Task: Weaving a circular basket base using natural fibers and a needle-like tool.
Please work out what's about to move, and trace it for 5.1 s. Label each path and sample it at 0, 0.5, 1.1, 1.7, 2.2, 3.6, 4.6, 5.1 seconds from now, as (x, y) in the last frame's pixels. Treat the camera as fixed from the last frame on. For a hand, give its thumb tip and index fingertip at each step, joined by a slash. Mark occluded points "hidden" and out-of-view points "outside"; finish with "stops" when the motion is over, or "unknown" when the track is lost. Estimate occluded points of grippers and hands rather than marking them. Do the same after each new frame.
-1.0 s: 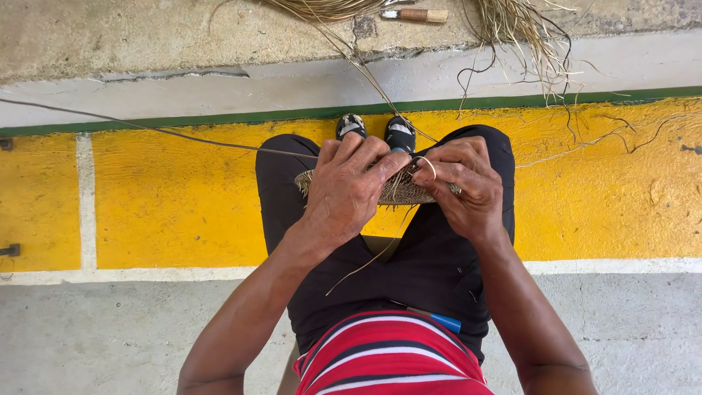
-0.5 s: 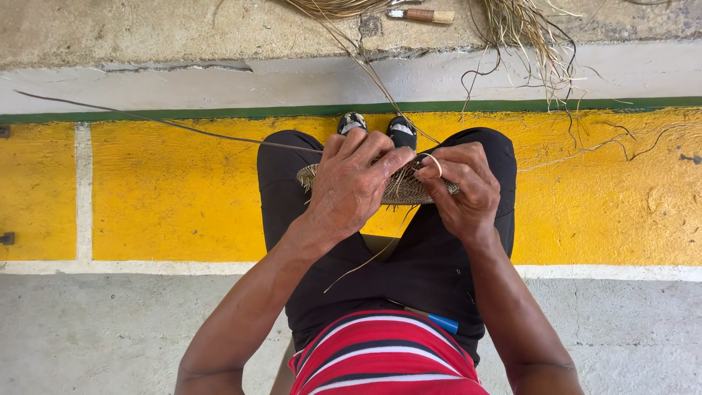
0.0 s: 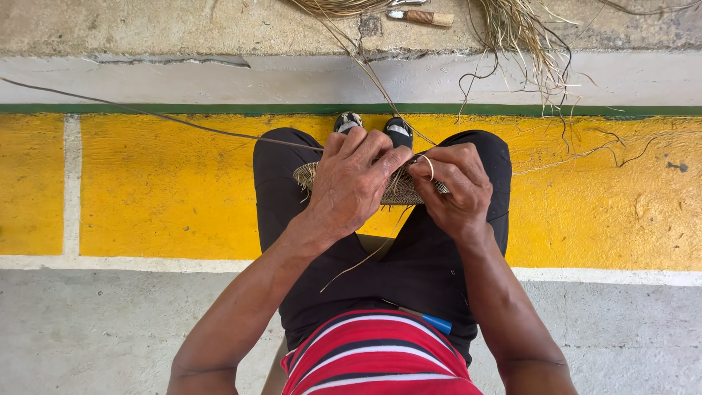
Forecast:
round woven basket base: (375, 183) (370, 185) (371, 200) (377, 190) (383, 187) (372, 185) (374, 174) (373, 178)
thin pale fiber strand: (429, 163) (427, 170) (418, 207) (411, 166) (416, 156) (421, 160) (427, 151) (424, 146)
small metal needle tool: (415, 161) (431, 188) (431, 173) (430, 159) hidden hidden hidden hidden
left hand: (390, 172)/(409, 150) (396, 169)/(394, 156) (389, 205)/(389, 185) (398, 196)/(396, 179) (404, 189)/(401, 175) (394, 174)/(388, 160) (395, 154)/(392, 146) (394, 152)/(391, 147)
right hand: (412, 169)/(418, 166) (411, 177)/(415, 172) (419, 198)/(418, 188) (420, 145)/(416, 144) (412, 140)/(426, 160) (409, 177)/(417, 170) (426, 143)/(412, 137) (422, 135)/(416, 141)

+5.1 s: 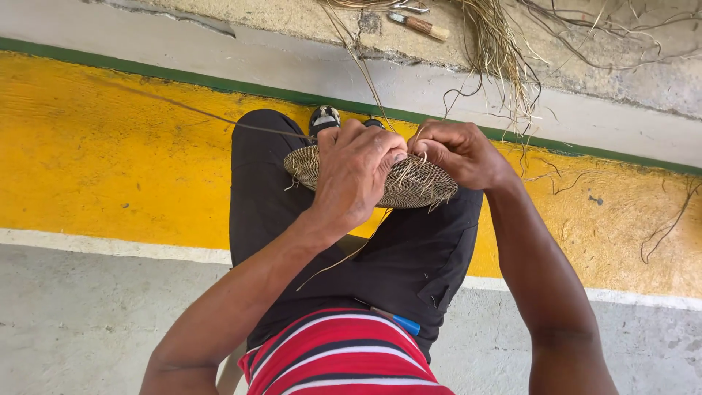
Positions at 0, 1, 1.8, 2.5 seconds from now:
thin pale fiber strand: (422, 156) (411, 155) (402, 177) (397, 166)
left hand: (407, 155)/(404, 150) (404, 157)/(401, 153) (390, 156)/(419, 133) (385, 175)/(394, 130)
right hand: (423, 145)/(414, 149) (424, 152)/(416, 144) (421, 161)/(418, 150) (411, 164)/(404, 152)

